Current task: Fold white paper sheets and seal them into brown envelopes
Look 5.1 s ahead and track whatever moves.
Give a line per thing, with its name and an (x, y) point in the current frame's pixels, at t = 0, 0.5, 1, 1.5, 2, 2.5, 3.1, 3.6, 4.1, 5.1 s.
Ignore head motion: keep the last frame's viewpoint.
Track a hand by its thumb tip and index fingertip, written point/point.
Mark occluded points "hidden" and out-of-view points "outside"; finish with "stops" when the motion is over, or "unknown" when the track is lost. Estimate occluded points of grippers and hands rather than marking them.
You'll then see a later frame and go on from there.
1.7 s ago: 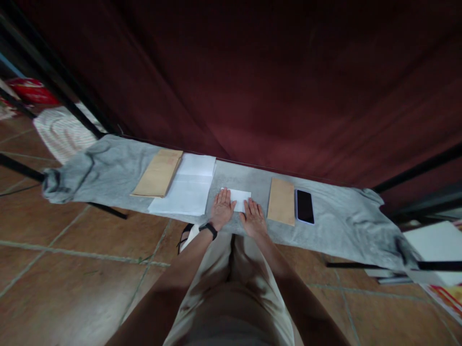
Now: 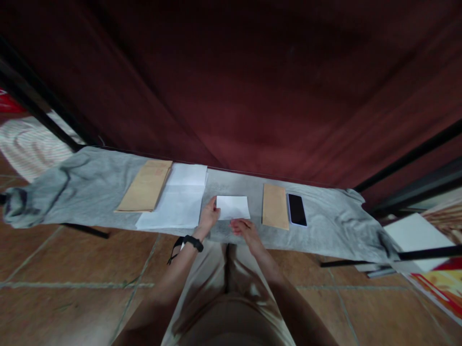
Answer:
left hand: (218, 210)/(219, 198) (219, 207)/(220, 197) (232, 212)/(227, 202) (227, 216)/(221, 204) (224, 217)/(223, 203) (223, 220)/(222, 207) (225, 229)/(223, 215) (226, 223)/(226, 210) (229, 219)/(231, 206) (232, 220)/(234, 208)
right hand: (237, 220)/(231, 222) (233, 215)/(233, 205) (235, 214)/(237, 203) (239, 212)/(244, 202) (232, 215)/(234, 204) (237, 215)/(242, 204) stops

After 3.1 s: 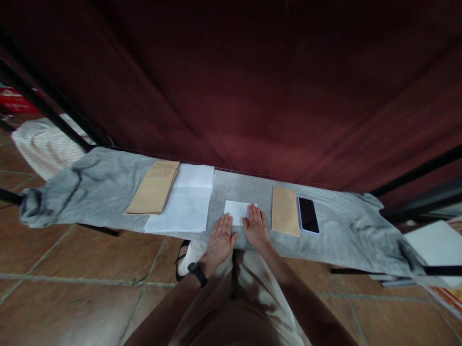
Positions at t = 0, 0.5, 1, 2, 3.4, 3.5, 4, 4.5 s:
left hand: (234, 234)/(231, 219) (234, 228)/(234, 214) (237, 223)/(239, 210) (240, 224)/(243, 212) (241, 225)/(242, 211) (241, 224)/(239, 209) (234, 217)/(228, 204) (229, 223)/(227, 209)

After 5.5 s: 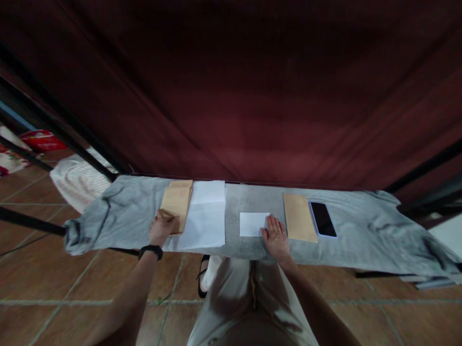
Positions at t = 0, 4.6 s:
brown paper envelope: (175, 205) (231, 238)
right hand: (264, 230)/(268, 217) (254, 247)/(250, 247)

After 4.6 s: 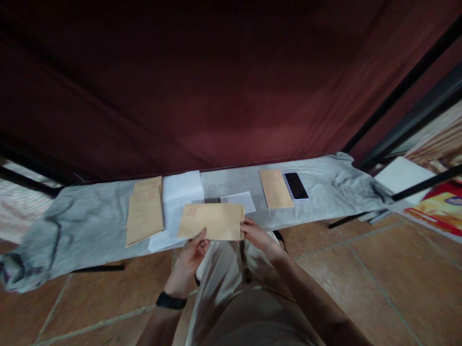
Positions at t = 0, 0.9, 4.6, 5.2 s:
brown paper envelope: (210, 222) (238, 254) (252, 272) (252, 275)
right hand: (235, 225)/(231, 226) (254, 252)/(250, 252) unknown

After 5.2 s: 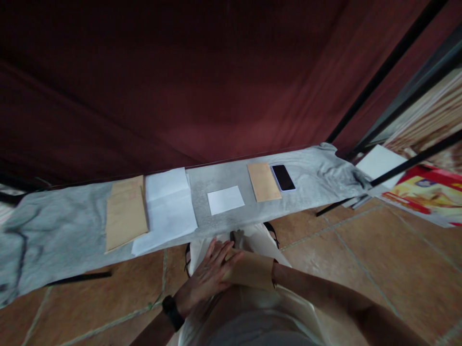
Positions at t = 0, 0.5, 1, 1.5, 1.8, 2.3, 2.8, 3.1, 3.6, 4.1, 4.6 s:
folded white paper sheet: (225, 200) (225, 200) (225, 200) (225, 200) (225, 200) (225, 200) (226, 199) (225, 200) (234, 193) (239, 198) (236, 197)
brown paper envelope: (242, 268) (231, 258) (194, 226) (184, 207) (184, 204) (182, 210) (183, 210) (189, 213) stops
left hand: (229, 278)/(241, 255) (219, 267)/(229, 244) (185, 238)/(180, 213) (180, 220)/(170, 196) (179, 217)/(172, 195) (177, 224)/(171, 200) (182, 224)/(167, 201) (183, 225)/(183, 204) (183, 226)/(186, 204) (187, 227)/(180, 203) (188, 225)/(183, 204)

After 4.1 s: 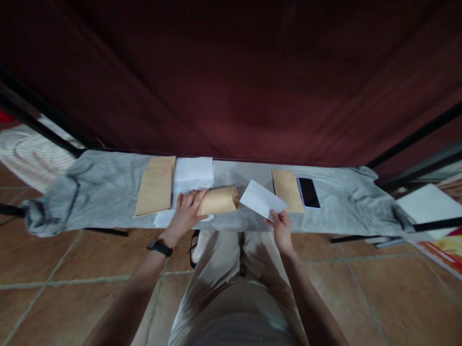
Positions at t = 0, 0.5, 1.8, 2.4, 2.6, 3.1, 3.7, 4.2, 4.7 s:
folded white paper sheet: (263, 201) (261, 199) (257, 207) (256, 208) (260, 208) (263, 209) hidden hidden hidden
brown paper envelope: (211, 202) (212, 202) (228, 207) (231, 210) (232, 210) (237, 210) (249, 187) (249, 186) (247, 190)
left hand: (206, 214)/(205, 190) (207, 212)/(207, 191) (221, 215)/(221, 191) (225, 219)/(227, 194) (227, 218)/(229, 194) (231, 218)/(232, 195) (234, 208)/(228, 201) (251, 207)/(247, 204) (248, 212)/(242, 205)
right hand: (272, 211)/(271, 207) (271, 208)/(268, 209) (257, 212)/(255, 219) (251, 212)/(250, 218) (257, 214)/(256, 215) (262, 216)/(266, 208) (264, 209)/(265, 212) (258, 207)/(260, 208) (257, 212)/(254, 201)

